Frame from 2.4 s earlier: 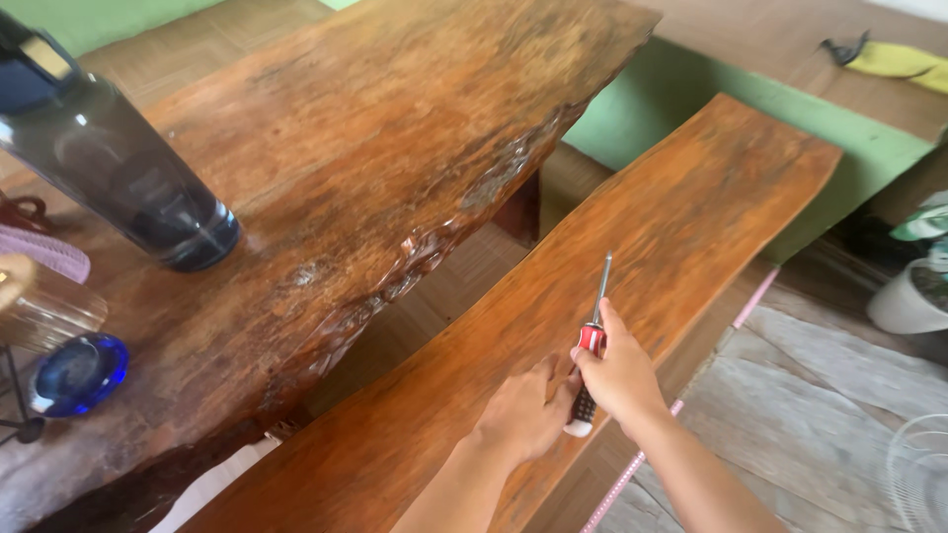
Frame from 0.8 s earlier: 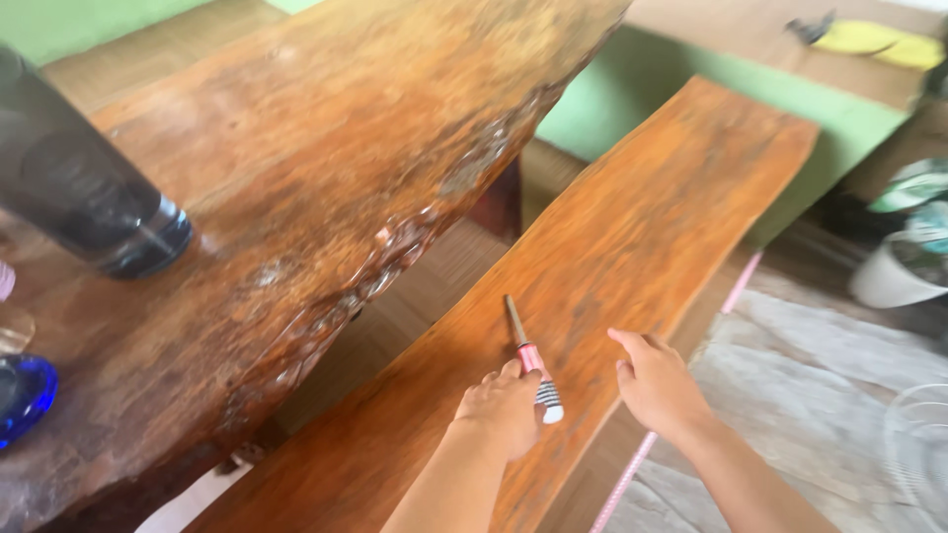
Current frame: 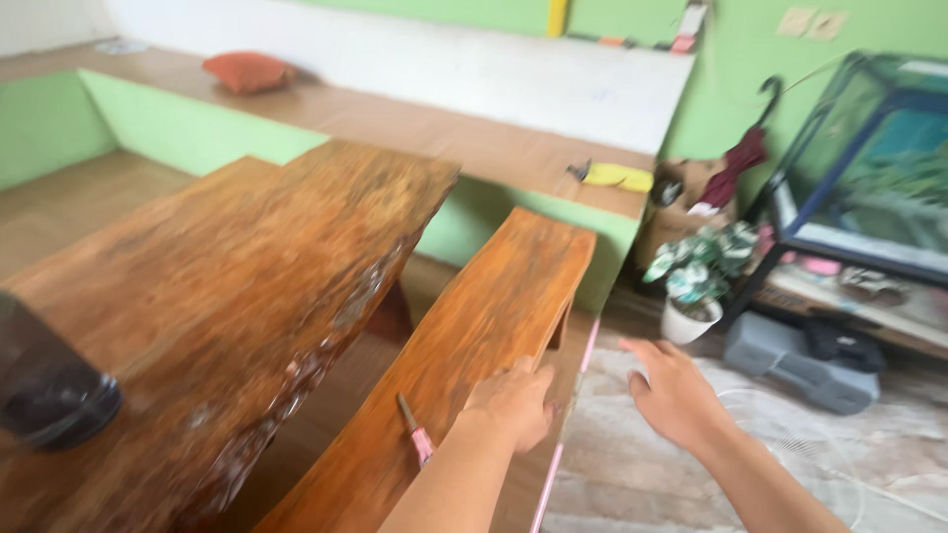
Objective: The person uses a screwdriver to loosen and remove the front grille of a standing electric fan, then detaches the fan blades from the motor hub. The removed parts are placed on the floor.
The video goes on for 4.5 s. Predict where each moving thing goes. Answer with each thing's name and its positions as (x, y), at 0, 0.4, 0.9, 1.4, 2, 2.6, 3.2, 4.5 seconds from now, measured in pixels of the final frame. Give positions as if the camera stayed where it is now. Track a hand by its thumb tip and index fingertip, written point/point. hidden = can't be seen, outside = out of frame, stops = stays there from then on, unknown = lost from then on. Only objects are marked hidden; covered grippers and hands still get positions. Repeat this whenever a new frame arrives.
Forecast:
left hand: (554, 409)/(546, 380) (697, 397)/(680, 359) outside unknown
right hand: (633, 376)/(625, 343) (817, 392)/(797, 352) outside unknown

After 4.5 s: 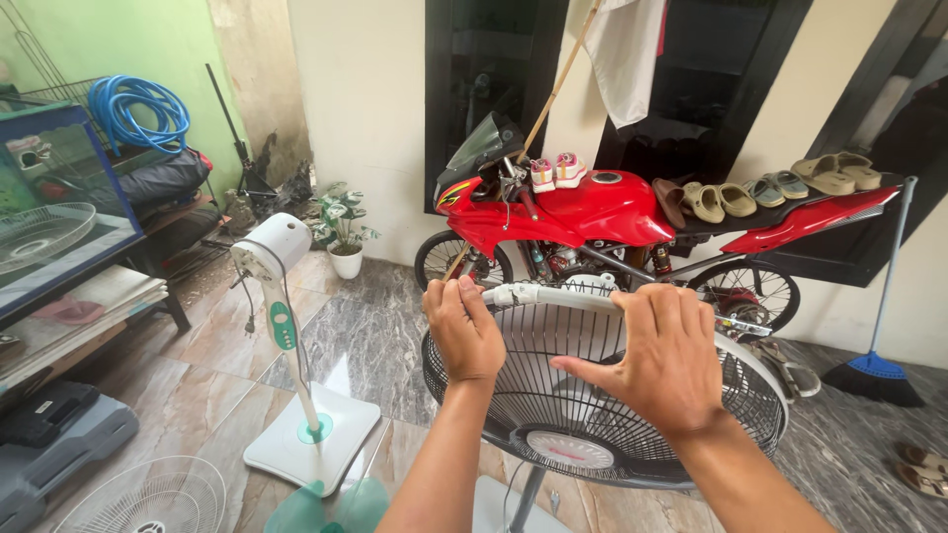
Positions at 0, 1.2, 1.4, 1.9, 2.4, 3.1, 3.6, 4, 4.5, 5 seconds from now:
black wire front fan grille with grey rim: (585, 392) (595, 389) (591, 386) (587, 406) (617, 428) (632, 398) (619, 370) (625, 363) (623, 367) (620, 377)
left hand: (467, 281)/(479, 296) (419, 391)/(456, 388) (411, 396)/(453, 394) (407, 390)/(442, 364) (513, 306)/(502, 298) (514, 288)/(517, 290) (519, 259)/(519, 264) (535, 244)/(531, 257) (519, 255)/(524, 257) (503, 267)/(513, 266)
right hand: (557, 363)/(621, 296) (563, 375)/(595, 366) (566, 372)/(581, 348) (611, 388)/(612, 364) (667, 407)/(728, 339) (747, 336)/(756, 352) (759, 293)/(757, 316) (778, 297)/(774, 319) (680, 337)/(741, 290) (643, 375)/(726, 319)

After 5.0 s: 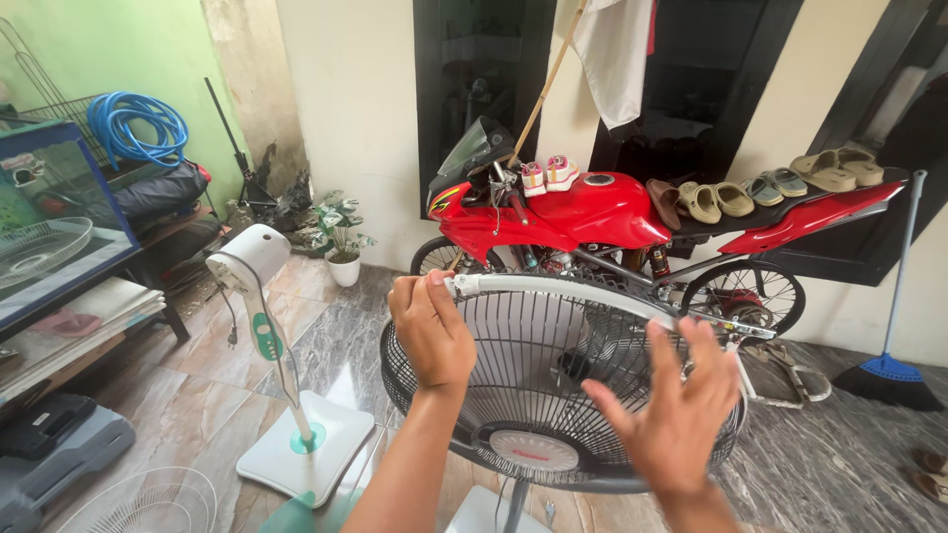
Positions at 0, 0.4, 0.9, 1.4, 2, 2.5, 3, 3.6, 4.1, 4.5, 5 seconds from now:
black wire front fan grille with grey rim: (551, 388) (550, 403) (542, 420) (544, 420) (546, 418) (549, 420) (566, 448) outside outside outside outside
left hand: (437, 277)/(451, 276) (437, 287)/(448, 286) (435, 295)/(433, 299) (463, 321)/(433, 294) (478, 330)/(444, 319) (474, 334)/(446, 335) (542, 402)/(502, 387) (490, 513)/(441, 500) outside outside outside
right hand: (583, 385)/(659, 327) (573, 433)/(702, 383) (569, 402)/(696, 459) (621, 387)/(664, 478) (607, 377)/(655, 469) (602, 375)/(650, 469) (652, 424)/(671, 491) (570, 489)/(596, 510) outside/(427, 520) outside outside

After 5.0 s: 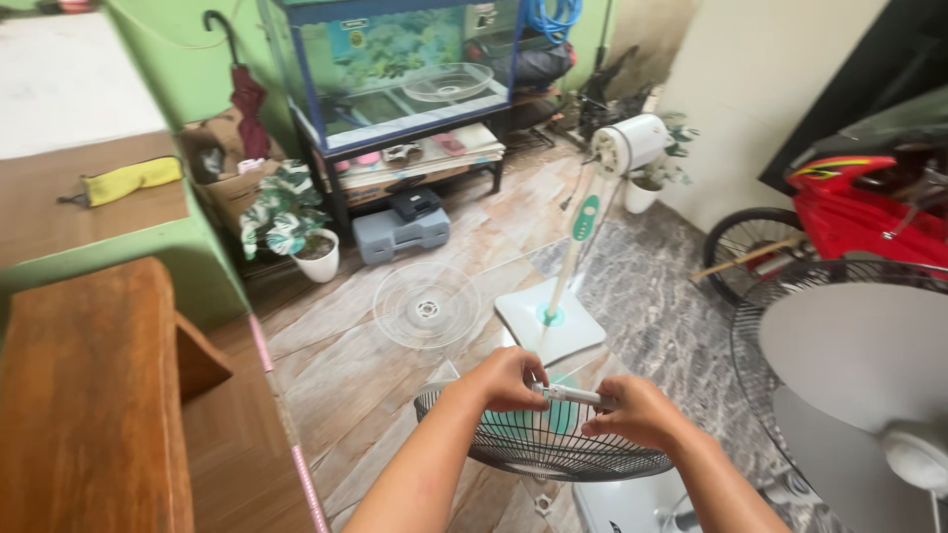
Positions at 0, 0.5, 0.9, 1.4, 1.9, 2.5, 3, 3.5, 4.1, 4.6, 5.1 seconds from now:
black wire front fan grille with grey rim: (541, 437) (502, 423) (426, 368) (344, 329) (338, 327) (342, 357) (351, 381) (354, 393) stops
left hand: (543, 407)/(542, 386) (487, 421)/(490, 390) (418, 372)/(420, 347) (339, 340)/(340, 319) (324, 350)/(325, 335) (332, 377)/(337, 374) (349, 416)/(353, 414) (345, 435)/(350, 432) (358, 377)/(360, 376) (384, 328)/(388, 327) (428, 295)/(433, 297)
right hand: (587, 431)/(600, 413) (545, 416)/(554, 399) (484, 370)/(480, 353) (401, 328)/(391, 305) (375, 335)/(369, 322) (378, 365)/(371, 359) (390, 400)/(384, 397) (397, 411)/(397, 409) (391, 352)/(386, 350) (426, 304)/(417, 302) (486, 274)/(477, 271)

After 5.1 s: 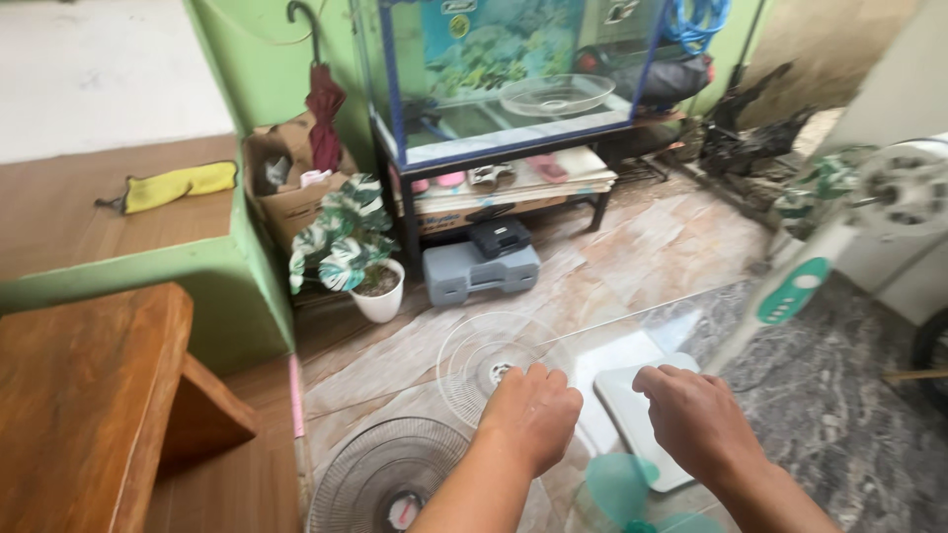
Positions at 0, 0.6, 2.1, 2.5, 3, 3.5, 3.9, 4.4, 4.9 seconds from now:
left hand: (554, 417)/(560, 420) (685, 467)/(699, 473) unknown
right hand: (660, 397)/(640, 385) (882, 497)/(844, 469) unknown

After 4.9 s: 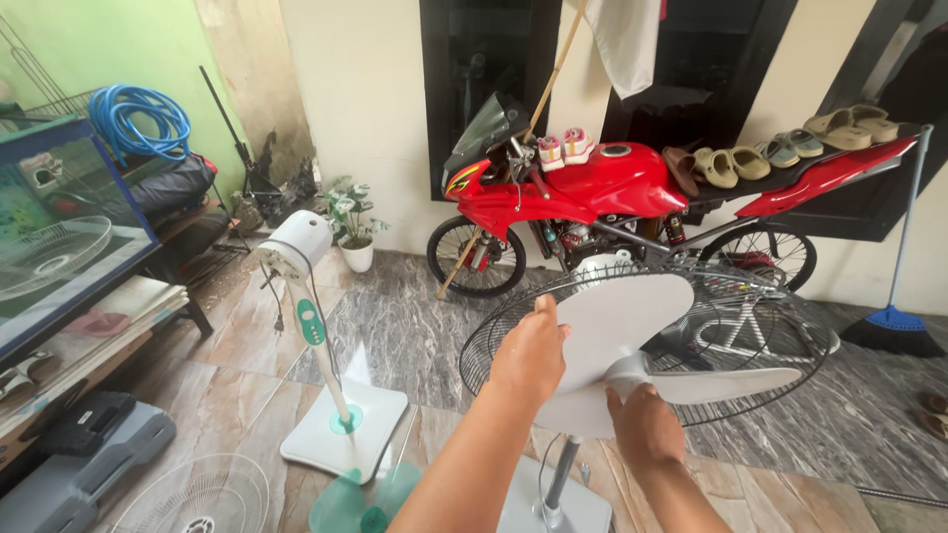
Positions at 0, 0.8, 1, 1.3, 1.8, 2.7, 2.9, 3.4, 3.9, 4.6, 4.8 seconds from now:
right hand: (608, 390)/(644, 405) (607, 389)/(611, 413) (606, 388)/(618, 416) (607, 391)/(639, 404) (613, 400)/(636, 418) (615, 394)/(640, 401) (611, 394)/(636, 402) (638, 392)/(602, 401) (635, 389)/(623, 397) (616, 389)/(648, 400) (618, 393)/(651, 400)

